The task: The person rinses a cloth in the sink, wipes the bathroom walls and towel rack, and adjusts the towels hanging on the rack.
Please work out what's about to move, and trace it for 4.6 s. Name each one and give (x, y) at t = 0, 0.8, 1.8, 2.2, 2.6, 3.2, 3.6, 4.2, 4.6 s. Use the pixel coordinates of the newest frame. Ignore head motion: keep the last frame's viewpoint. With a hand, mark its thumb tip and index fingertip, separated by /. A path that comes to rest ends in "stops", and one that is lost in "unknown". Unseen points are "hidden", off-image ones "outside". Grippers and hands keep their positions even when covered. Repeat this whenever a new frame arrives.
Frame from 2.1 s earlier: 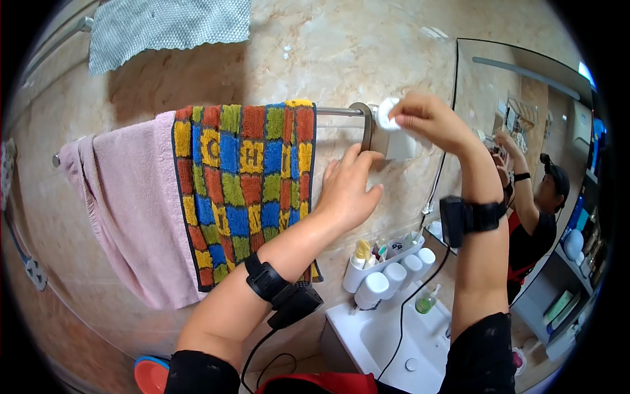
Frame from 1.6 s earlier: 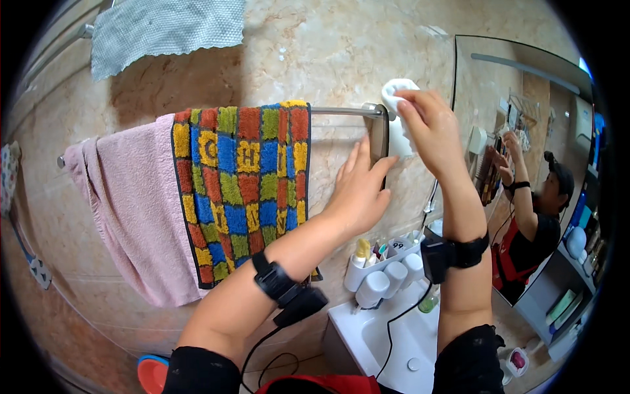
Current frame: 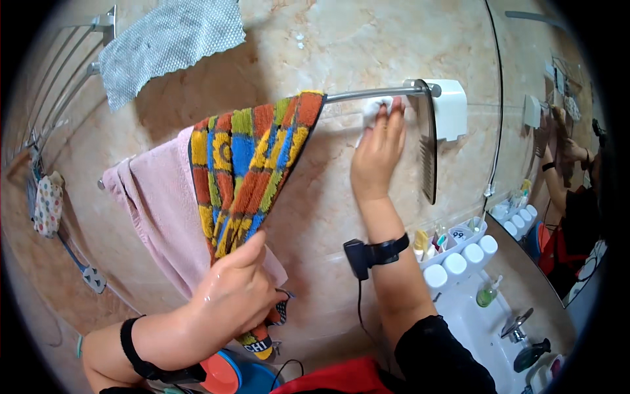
white cleaning cloth: (378, 110) (345, 164) (338, 199) (248, 91) (142, 139) (280, 132) (385, 140) (385, 179) (397, 186)
multicolored checkered towel: (246, 187) (255, 176) (270, 188) (267, 188) (236, 196) (254, 187) (272, 183) (311, 208) (326, 192)
left hand: (273, 300)/(242, 285) (279, 289)/(271, 270) (293, 304)/(280, 296) (317, 329)/(293, 315) (311, 335)/(287, 318) (302, 338)/(279, 319) (333, 315)/(313, 303) (300, 121)/(317, 82) (369, 100)/(357, 92)
right hand: (368, 128)/(384, 108) (313, 178)/(319, 148) (312, 222)/(316, 195) (275, 99)/(293, 68) (145, 163)/(135, 139) (221, 187)/(218, 156) (365, 153)/(399, 132) (365, 196)/(393, 176) (376, 214)/(392, 194)

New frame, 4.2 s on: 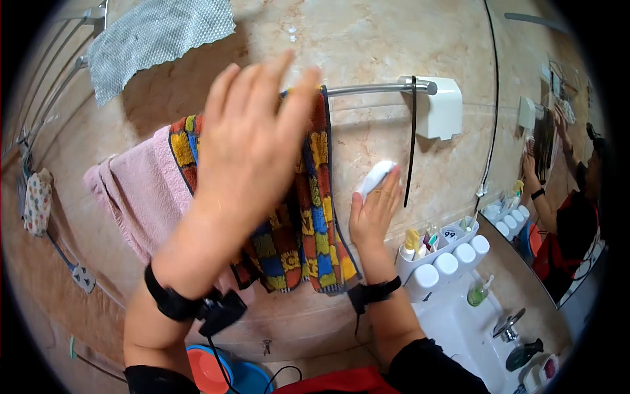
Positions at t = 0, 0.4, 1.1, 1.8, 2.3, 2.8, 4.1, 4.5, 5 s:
white cleaning cloth: (376, 177) (388, 184) hidden hidden (283, 227) hidden (162, 274) (183, 316) (196, 323)
multicolored checkered towel: (300, 207) (316, 190) (308, 189) (325, 180) (337, 167) (270, 226) stops
pink towel: (146, 192) (146, 192) (146, 192) (146, 192) (146, 192) (191, 214) (185, 220) stops
left hand: (290, 116)/(308, 76) (362, 96)/(349, 88) (291, 249)/(245, 220) (273, 256)/(271, 254) (362, 295)/(347, 268) (210, 261)/(176, 234) (201, 356)/(209, 330) (178, 329)/(179, 320) (179, 323)/(183, 320)
right hand: (355, 194)/(385, 174) (367, 212)/(383, 192) (328, 241)/(338, 219) (360, 227)/(374, 209) (269, 252)/(267, 230) (244, 252)/(234, 229) (166, 277)/(157, 265) (180, 306)/(171, 304) (199, 307)/(193, 306)

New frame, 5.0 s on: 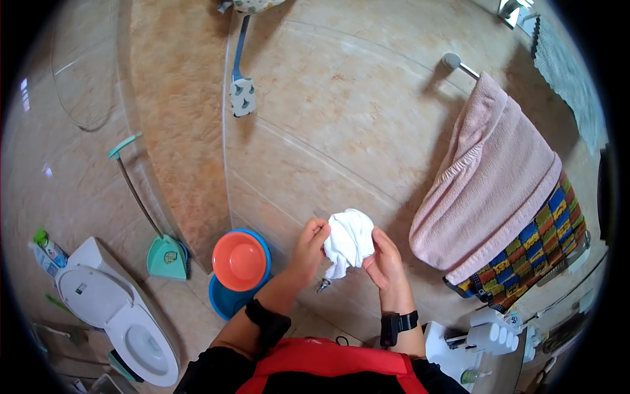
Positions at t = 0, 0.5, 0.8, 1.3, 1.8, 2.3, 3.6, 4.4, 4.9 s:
white cleaning cloth: (348, 239) (360, 254) (358, 263) (342, 264) (346, 267) (312, 201) hidden (368, 166) (461, 265)
multicolored checkered towel: (532, 251) (532, 251) (532, 251) (532, 251) (532, 251) (532, 251) (571, 221) stops
pink towel: (487, 182) (487, 182) (487, 182) (487, 182) (487, 182) (489, 180) (531, 218) (531, 215) (527, 210)
left hand: (326, 226)/(329, 225) (346, 251)/(347, 231) (324, 231)/(357, 244) (342, 246)/(343, 242) (322, 235)/(341, 247) (310, 196)/(311, 191) (495, 297)/(510, 298) (394, 183)/(376, 149) (454, 271)/(472, 259)
right hand: (375, 231)/(360, 223) (372, 238)/(373, 226) (379, 233)/(377, 219) (362, 261)/(361, 250) (372, 238)/(358, 241) (450, 263)/(443, 245) unknown

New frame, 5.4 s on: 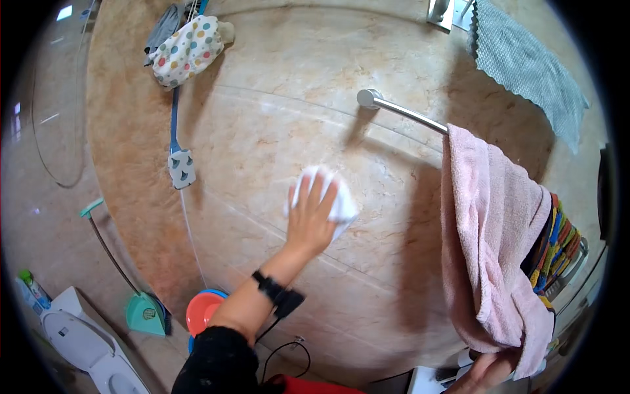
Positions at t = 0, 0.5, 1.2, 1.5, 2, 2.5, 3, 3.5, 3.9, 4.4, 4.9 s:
white cleaning cloth: (325, 201) (347, 166) (548, 205) (520, 257) (486, 254) (432, 248) (358, 237) (337, 267) (375, 294) (415, 322) (444, 339)
multicolored checkered towel: (557, 246) (557, 251) hidden hidden hidden hidden hidden (560, 238) (513, 274) stops
pink towel: (492, 241) (495, 248) hidden hidden hidden hidden hidden (485, 278) (462, 267) (454, 274) (454, 274)
left hand: (337, 214)/(341, 182) (356, 171)/(353, 136) (456, 309)/(475, 298) (427, 343)/(443, 341) unknown

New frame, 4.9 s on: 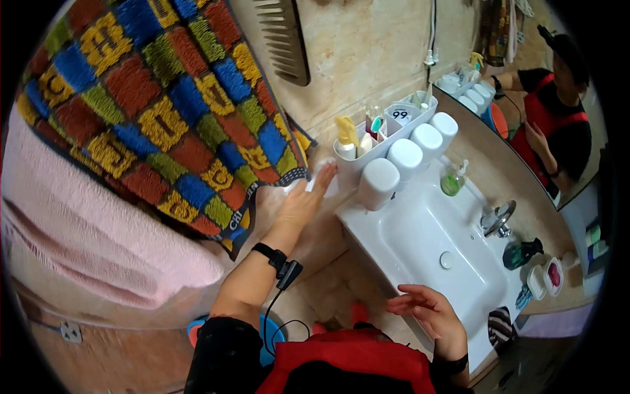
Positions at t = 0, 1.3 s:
white cleaning cloth: (321, 177) (286, 184)
left hand: (312, 192)/(331, 170) (266, 198)/(263, 187)
right hand: (413, 313)/(401, 287) (448, 315)/(438, 306)

